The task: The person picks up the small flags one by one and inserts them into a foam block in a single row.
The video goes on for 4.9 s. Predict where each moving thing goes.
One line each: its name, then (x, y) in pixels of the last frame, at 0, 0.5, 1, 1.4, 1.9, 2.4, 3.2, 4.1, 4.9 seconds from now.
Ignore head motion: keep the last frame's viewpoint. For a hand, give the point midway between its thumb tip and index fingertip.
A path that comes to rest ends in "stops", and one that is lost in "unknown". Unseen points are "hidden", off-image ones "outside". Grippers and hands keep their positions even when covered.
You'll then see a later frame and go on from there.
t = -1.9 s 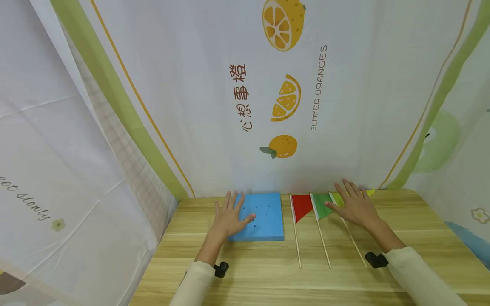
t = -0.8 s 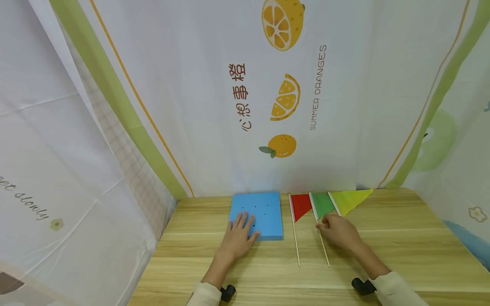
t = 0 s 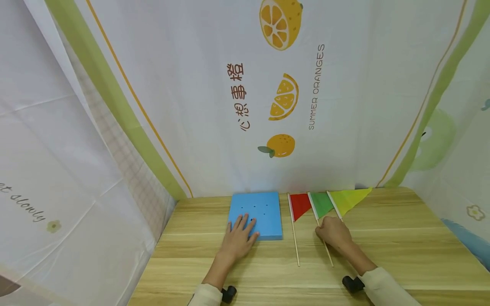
green triangular flag on a stick: (318, 216) (319, 216) (318, 214) (317, 213) (316, 206) (314, 200) (310, 191) (298, 179) (287, 173)
right hand: (321, 233) (321, 233) (317, 233) (317, 230) (314, 225) (311, 220) (307, 209) (294, 199) (283, 193)

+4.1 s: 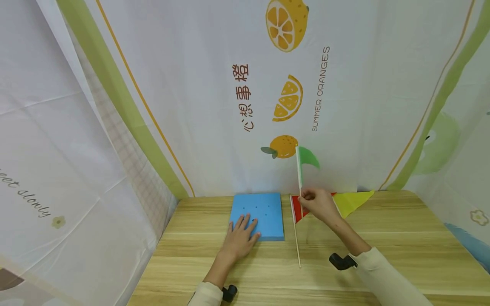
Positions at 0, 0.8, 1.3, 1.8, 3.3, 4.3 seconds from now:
green triangular flag on a stick: (301, 180) (290, 174) (283, 172) (278, 169) (255, 165) (245, 165)
right hand: (297, 200) (286, 194) (278, 191) (273, 188) (252, 181) (243, 181)

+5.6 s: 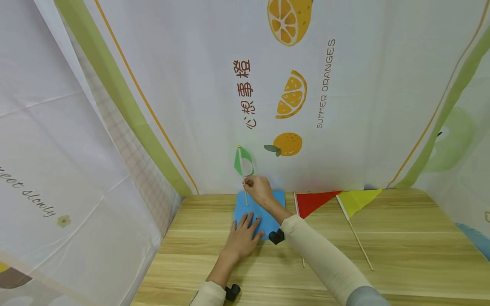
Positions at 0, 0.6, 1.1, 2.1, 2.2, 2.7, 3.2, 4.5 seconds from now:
right hand: (239, 185) (238, 188) (239, 188) (269, 190) (273, 191) (293, 195) (300, 210) (304, 232)

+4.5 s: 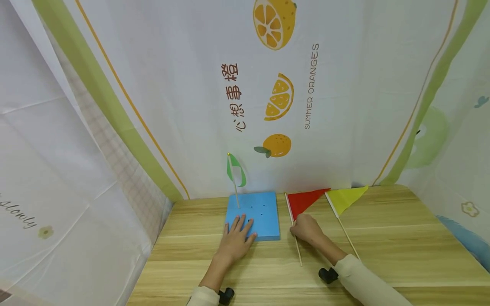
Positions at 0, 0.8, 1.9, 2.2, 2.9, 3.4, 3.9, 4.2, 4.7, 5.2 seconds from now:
red triangular flag on a stick: (295, 212) (295, 213) (290, 201) (289, 196) (281, 186) (276, 181) (274, 175) (272, 172) (267, 170) (262, 169)
right hand: (295, 231) (295, 233) (290, 219) (289, 215) (282, 206) (277, 201) (273, 195) (271, 191) (265, 188) (260, 185)

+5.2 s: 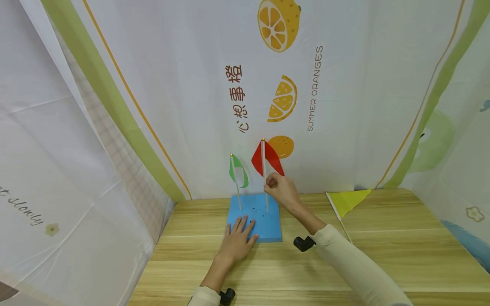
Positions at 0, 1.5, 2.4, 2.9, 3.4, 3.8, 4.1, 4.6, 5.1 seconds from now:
red triangular flag on a stick: (265, 170) (252, 172) (251, 175) stops
right hand: (262, 186) (250, 185) (248, 191) (248, 191) (257, 190) (269, 192) (284, 194) (312, 196) (334, 204)

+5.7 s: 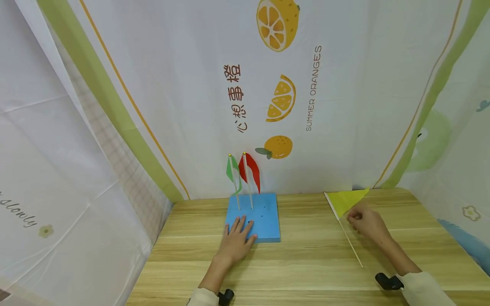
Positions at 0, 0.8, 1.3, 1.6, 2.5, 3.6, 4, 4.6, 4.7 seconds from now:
yellow triangular flag on a stick: (338, 213) (339, 215) (339, 215) (338, 216) (341, 212) (333, 199) (329, 194) (322, 187) (319, 186)
right hand: (345, 220) (341, 230) (343, 233) (343, 234) (339, 228) (332, 215) (328, 210) (319, 203) (317, 202)

